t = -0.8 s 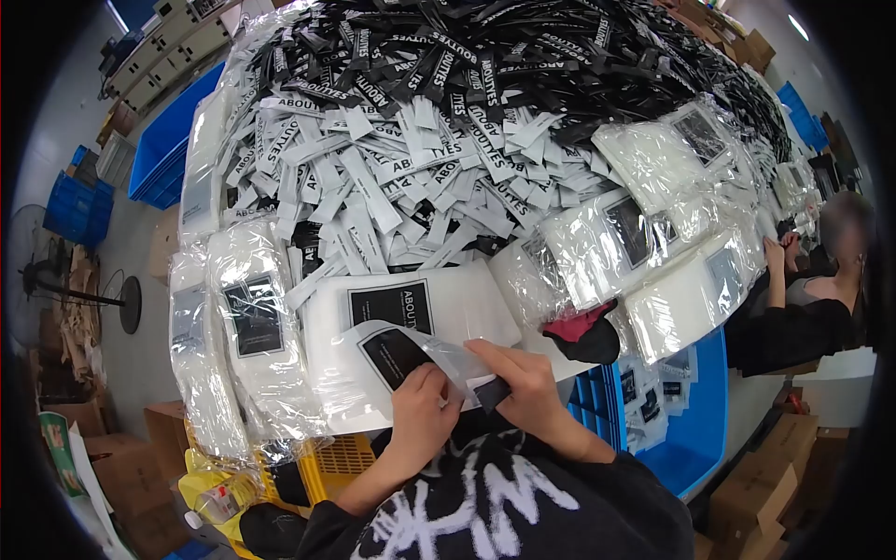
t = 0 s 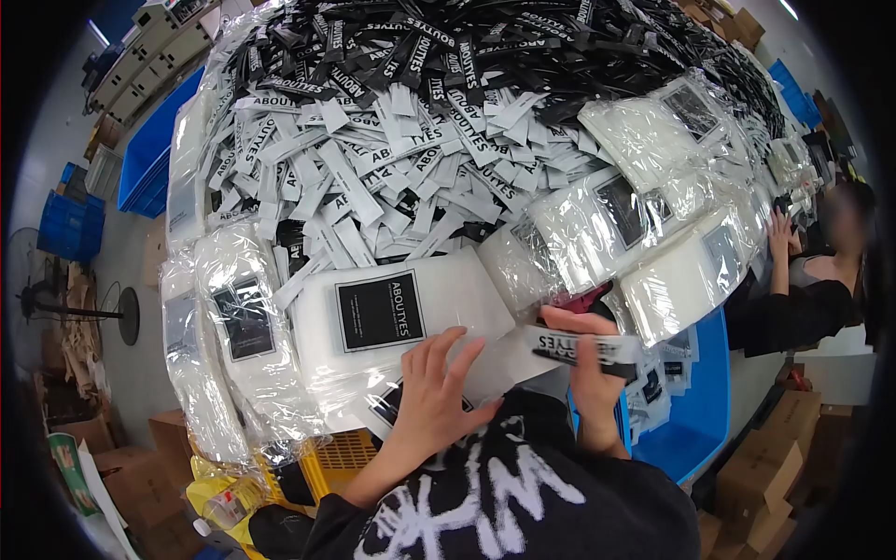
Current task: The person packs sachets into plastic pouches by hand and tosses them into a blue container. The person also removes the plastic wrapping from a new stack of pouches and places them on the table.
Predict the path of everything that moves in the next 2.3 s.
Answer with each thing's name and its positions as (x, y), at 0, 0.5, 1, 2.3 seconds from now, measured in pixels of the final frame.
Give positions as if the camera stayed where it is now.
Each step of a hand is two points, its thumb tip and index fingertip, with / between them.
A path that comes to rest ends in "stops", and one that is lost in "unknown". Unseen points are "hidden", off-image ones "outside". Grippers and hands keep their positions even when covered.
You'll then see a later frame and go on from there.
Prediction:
frosted plastic pouch with black label: (445, 388) (422, 403) (457, 394) hidden
bunch of white and black sachets: (584, 353) (509, 364) hidden hidden
left hand: (493, 398)/(482, 342) (494, 409)/(475, 371) (433, 385)/(435, 371) (442, 353)/(428, 315)
right hand: (572, 340)/(558, 319) (488, 359)/(465, 349) (482, 384)/(481, 376) (486, 238)/(487, 207)

